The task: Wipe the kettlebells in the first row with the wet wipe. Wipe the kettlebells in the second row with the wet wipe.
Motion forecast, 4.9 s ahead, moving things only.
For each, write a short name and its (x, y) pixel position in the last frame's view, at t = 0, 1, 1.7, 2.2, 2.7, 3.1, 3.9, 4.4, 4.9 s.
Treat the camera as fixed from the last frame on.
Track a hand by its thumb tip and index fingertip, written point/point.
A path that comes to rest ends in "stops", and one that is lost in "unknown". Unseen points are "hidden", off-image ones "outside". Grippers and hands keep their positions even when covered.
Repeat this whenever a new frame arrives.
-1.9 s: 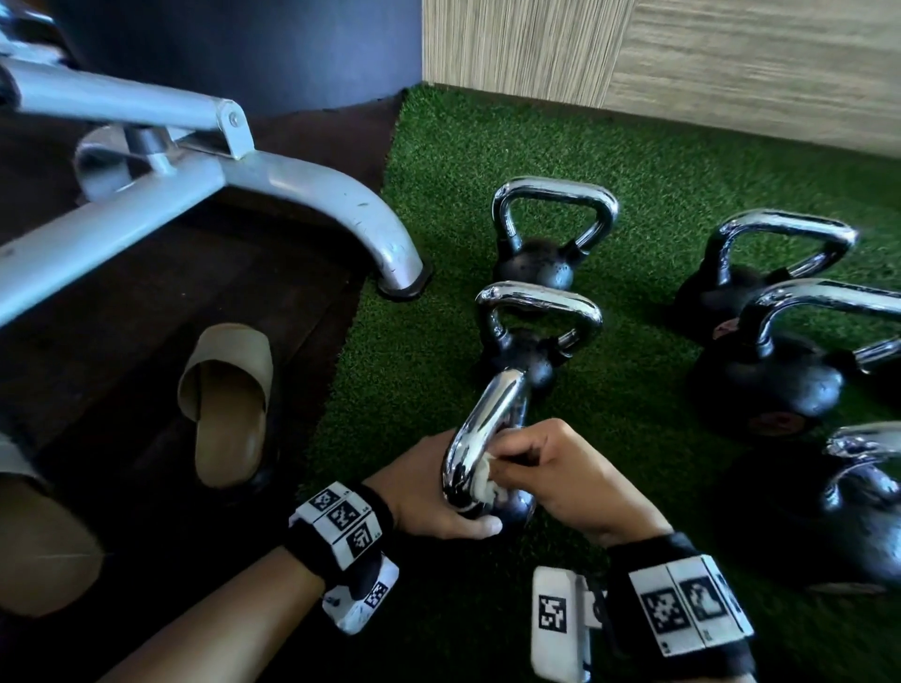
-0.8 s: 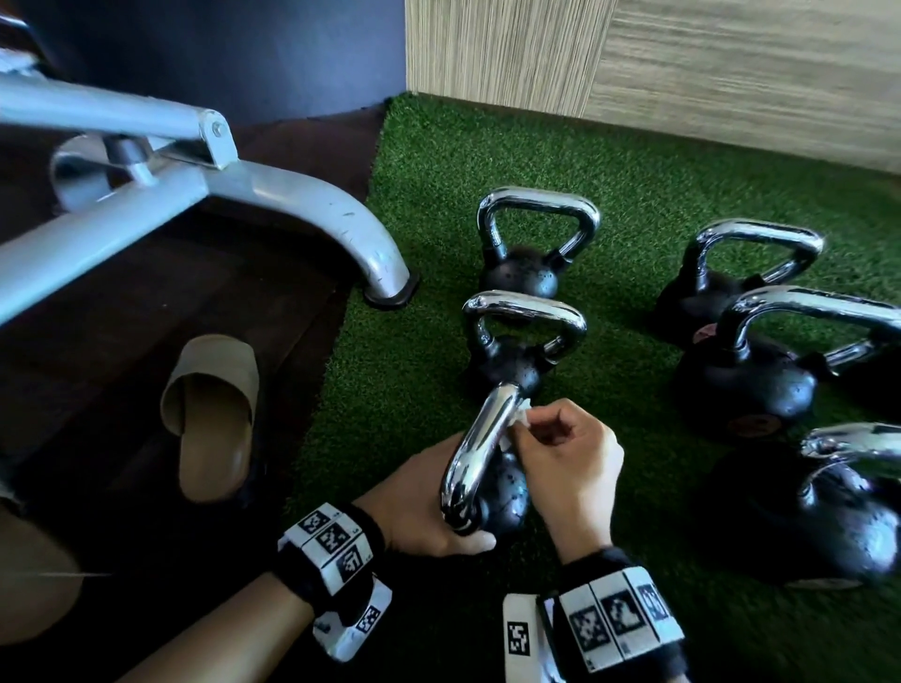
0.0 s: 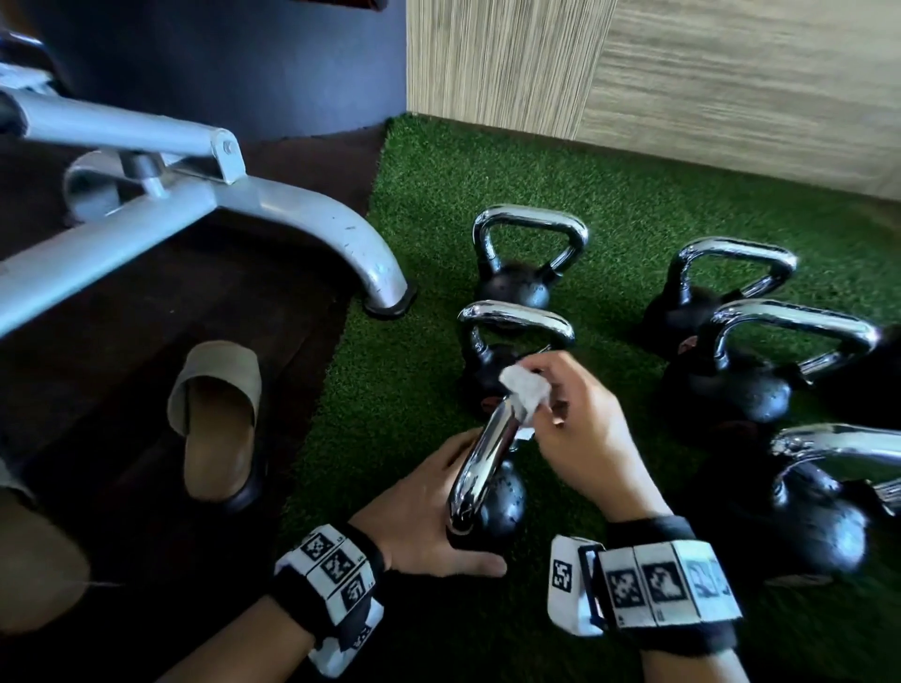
white wet wipe: (525, 390) (590, 477) (602, 291) (557, 291) (535, 313) (564, 323) (569, 377) (537, 262) (497, 271)
black kettlebell with chrome handle: (490, 480) (500, 481) (506, 499) (506, 499) (506, 499) (506, 499) (506, 499) hidden hidden
black kettlebell with chrome handle: (507, 349) (507, 349) (505, 338) (503, 345) (503, 349) (507, 352) (512, 364) (510, 301) (510, 301)
left hand: (510, 568)/(505, 434) (407, 463)/(446, 431) (501, 382)/(491, 356) (492, 371)/(483, 366) (496, 368)/(488, 362) (496, 367)/(489, 358) (478, 389)/(482, 361) (507, 285)/(505, 229) (494, 279)/(492, 271)
right hand: (537, 414)/(519, 376) (586, 487)/(558, 460) (607, 292)/(590, 290) (562, 302)/(557, 287) (544, 311)/(539, 317) (570, 319)/(563, 314) (569, 364)/(562, 365) (550, 253)/(540, 259) (553, 287)/(542, 267)

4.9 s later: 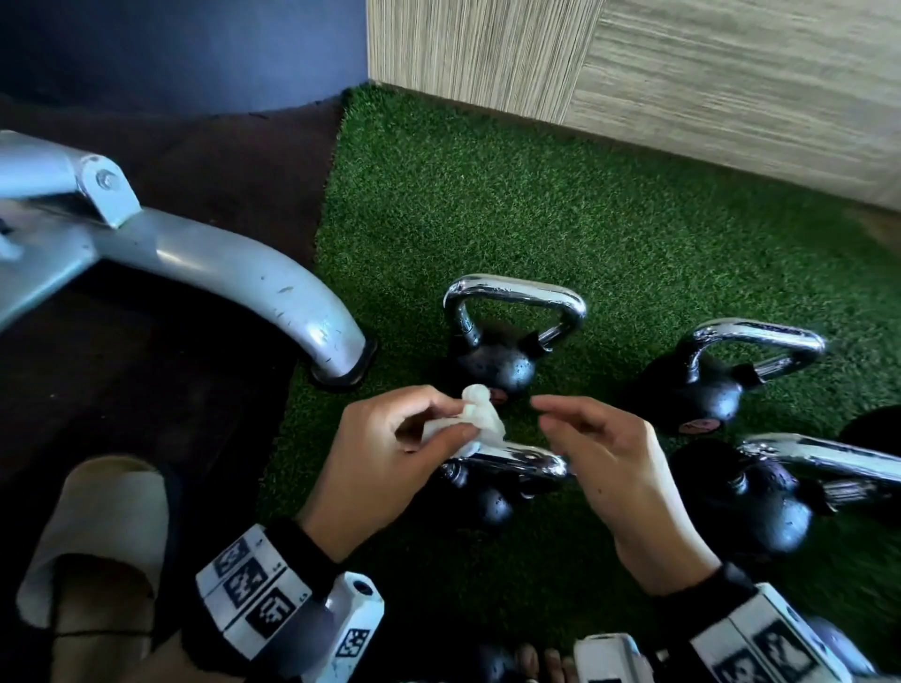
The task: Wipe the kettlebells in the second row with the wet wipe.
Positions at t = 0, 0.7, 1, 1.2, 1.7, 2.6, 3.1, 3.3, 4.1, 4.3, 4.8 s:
white wet wipe: (473, 420) (450, 441) (412, 456) (423, 484) (454, 430) (476, 450) (485, 513) (491, 534) (454, 417) (470, 410) (551, 411)
left hand: (470, 430)/(467, 422) (445, 441)/(447, 440) (415, 446)/(420, 468) (428, 481)/(420, 506) (465, 424)/(446, 444) (481, 432)/(481, 416) (489, 507)/(486, 492) (491, 537)/(492, 519) (447, 410)/(450, 407) (460, 406)/(463, 411) (487, 565)/(465, 424)
right hand: (546, 429)/(534, 408) (505, 501)/(517, 482) (505, 499)/(518, 483) (507, 496)/(517, 480) (535, 538)/(519, 519) (490, 491)/(487, 483) (493, 497)/(500, 490) (491, 500)/(498, 491) (486, 448)/(482, 387) (470, 432)/(476, 388) (552, 416)/(562, 394)

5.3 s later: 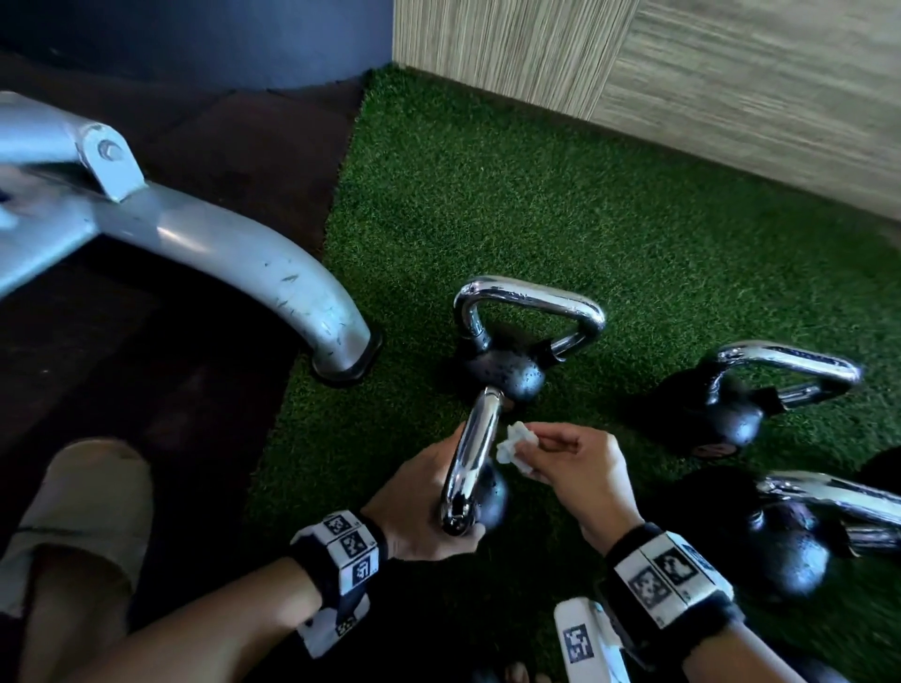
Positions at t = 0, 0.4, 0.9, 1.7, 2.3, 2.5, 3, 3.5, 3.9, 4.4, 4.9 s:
white wet wipe: (517, 446) (516, 436) (519, 409) (488, 445) (471, 477) (482, 494) (486, 517) (497, 450) (480, 431) (477, 447) (526, 442)
black kettlebell with chrome handle: (474, 475) (472, 480) (475, 474) (475, 453) (461, 452) (476, 465) (477, 478) (477, 479) (476, 486) (482, 485) (472, 497)
left hand: (482, 528)/(494, 450) (482, 535)/(500, 447) (485, 526)/(495, 441) (494, 502)/(505, 440) (489, 513)/(489, 470) (486, 526)/(498, 447) (485, 543)/(499, 467) (485, 541)/(492, 452) (485, 549)/(489, 433) (489, 549)/(502, 443) (481, 559)/(478, 455)
right hand: (516, 440)/(521, 429) (507, 427)/(506, 416) (516, 414)/(521, 391) (487, 454)/(489, 436) (464, 476)/(463, 454) (471, 485)/(464, 475) (474, 504)/(461, 486) (487, 476)/(501, 458) (505, 446)/(521, 430) (513, 447)/(527, 445) (540, 430)/(488, 406)

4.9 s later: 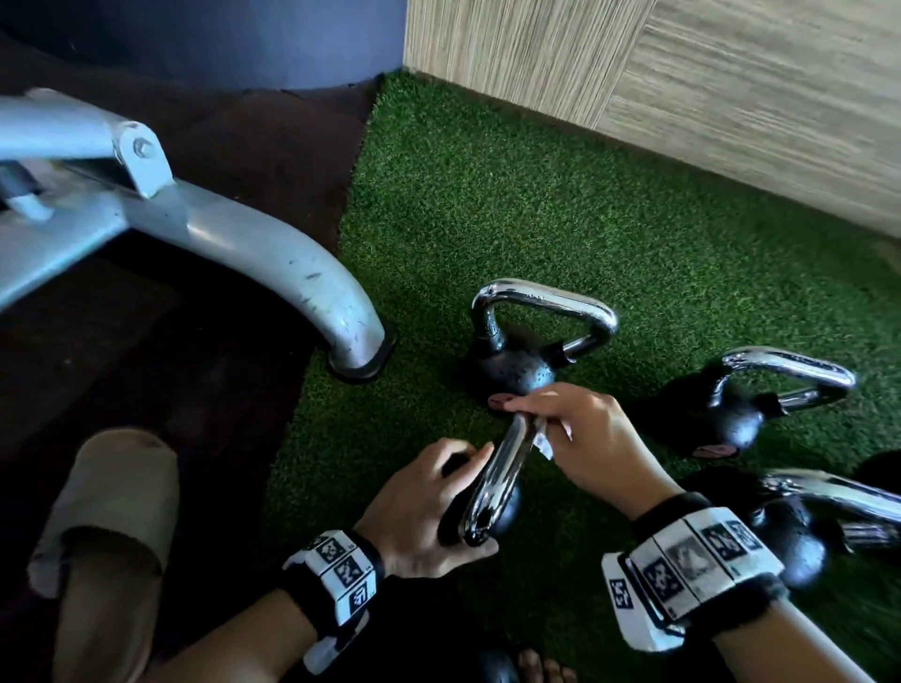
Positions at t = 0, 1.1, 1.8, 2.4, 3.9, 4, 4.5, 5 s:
white wet wipe: (543, 438) (616, 448) (611, 301) (577, 291) (586, 365) (589, 366) (595, 326) (570, 289)
black kettlebell with chrome handle: (531, 344) (531, 344) (528, 347) (526, 346) (528, 348) (530, 348) (551, 340) (551, 340)
left hand: (498, 548)/(494, 450) (436, 448)/(468, 422) (486, 381)/(466, 357) (518, 365)/(497, 333) (513, 362)/(487, 333) (517, 360)/(493, 333) (548, 295)/(544, 329) (565, 276)/(577, 275)
right hand: (556, 426)/(507, 403) (619, 452)/(608, 428) (622, 299)/(602, 287) (578, 285)/(567, 278) (590, 372)/(596, 363) (588, 373)/(597, 366) (600, 335)/(596, 292) (568, 303)/(619, 227)

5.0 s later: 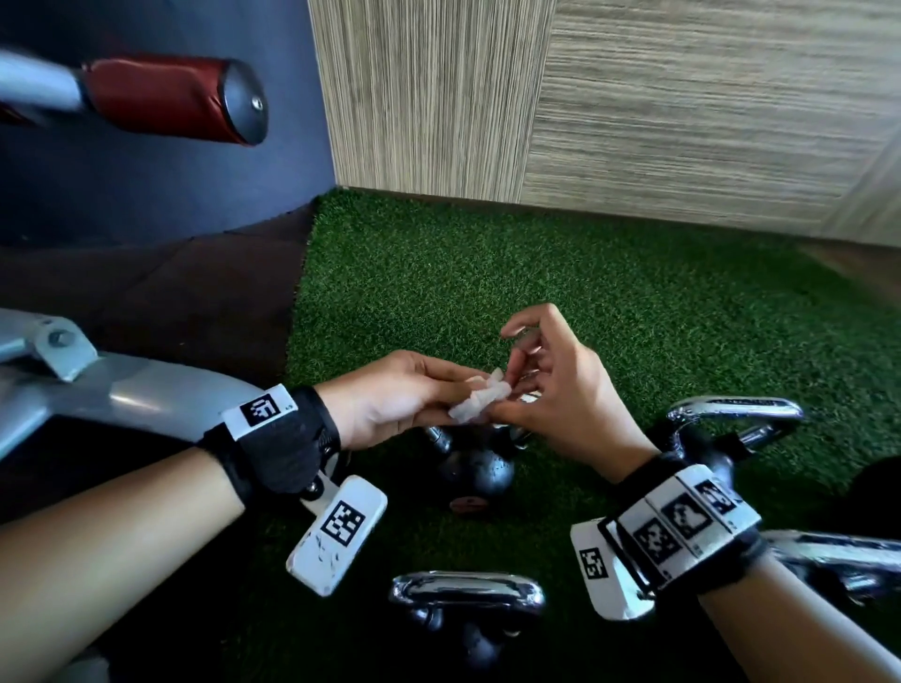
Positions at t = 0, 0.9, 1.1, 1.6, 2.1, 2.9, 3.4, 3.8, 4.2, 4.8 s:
white wet wipe: (480, 397) (454, 397) (428, 396) (419, 433) (420, 439) (472, 400) (477, 378) (486, 372) (485, 418) (477, 477)
black kettlebell with chrome handle: (474, 452) (481, 448) (481, 447) (479, 446) (477, 447) (489, 438) (489, 438) (492, 439) stops
left hand: (476, 384)/(491, 376) (447, 395)/(455, 405) (428, 385)/(435, 373) (412, 427)/(418, 416) (433, 431)/(415, 457) (477, 404)/(471, 398) (479, 386)/(474, 378) (479, 380)/(479, 370) (477, 424)/(475, 415) (471, 484)/(471, 476)
right hand: (475, 417)/(505, 335) (494, 465)/(503, 431) (497, 464)/(502, 432) (496, 464)/(504, 430) (506, 482)/(513, 446) (485, 459)/(498, 432) (482, 464)/(490, 439) (481, 463)/(488, 439) (483, 465)/(488, 444) (493, 467)/(492, 444)

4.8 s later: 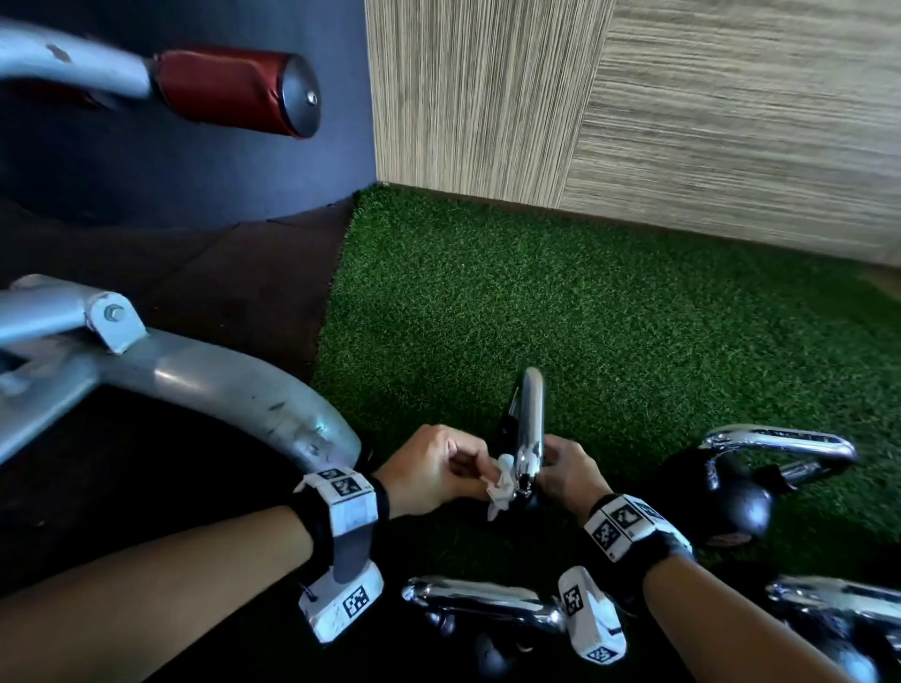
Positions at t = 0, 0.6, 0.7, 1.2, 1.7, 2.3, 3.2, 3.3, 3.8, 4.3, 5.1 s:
white wet wipe: (501, 486) (471, 418) (472, 396) (508, 396) (570, 391) (536, 418) (541, 380) (546, 373) (515, 401) (496, 455) (501, 466)
black kettlebell with chrome handle: (522, 449) (516, 452) (516, 452) (516, 452) (513, 450) (512, 450) (507, 445) (508, 445) (503, 433) (498, 434) (505, 444)
left hand: (494, 492)/(495, 484) (466, 425)/(460, 406) (469, 401)/(468, 392) (502, 380)/(509, 398) (493, 532)/(508, 423) (515, 516)/(509, 419) (512, 510)/(506, 416) (513, 511)/(505, 413) (513, 492)/(505, 423) (507, 494)/(492, 448) (505, 514)/(511, 428)
right hand: (515, 475)/(516, 453) (552, 422)/(544, 402) (542, 413)/(536, 385) (511, 404)/(518, 375) (574, 393)/(587, 382) (524, 422)/(525, 424) (539, 382)/(535, 376) (542, 376)/(538, 371) (513, 409)/(515, 395) (495, 458)/(496, 442) (502, 465)/(488, 460)

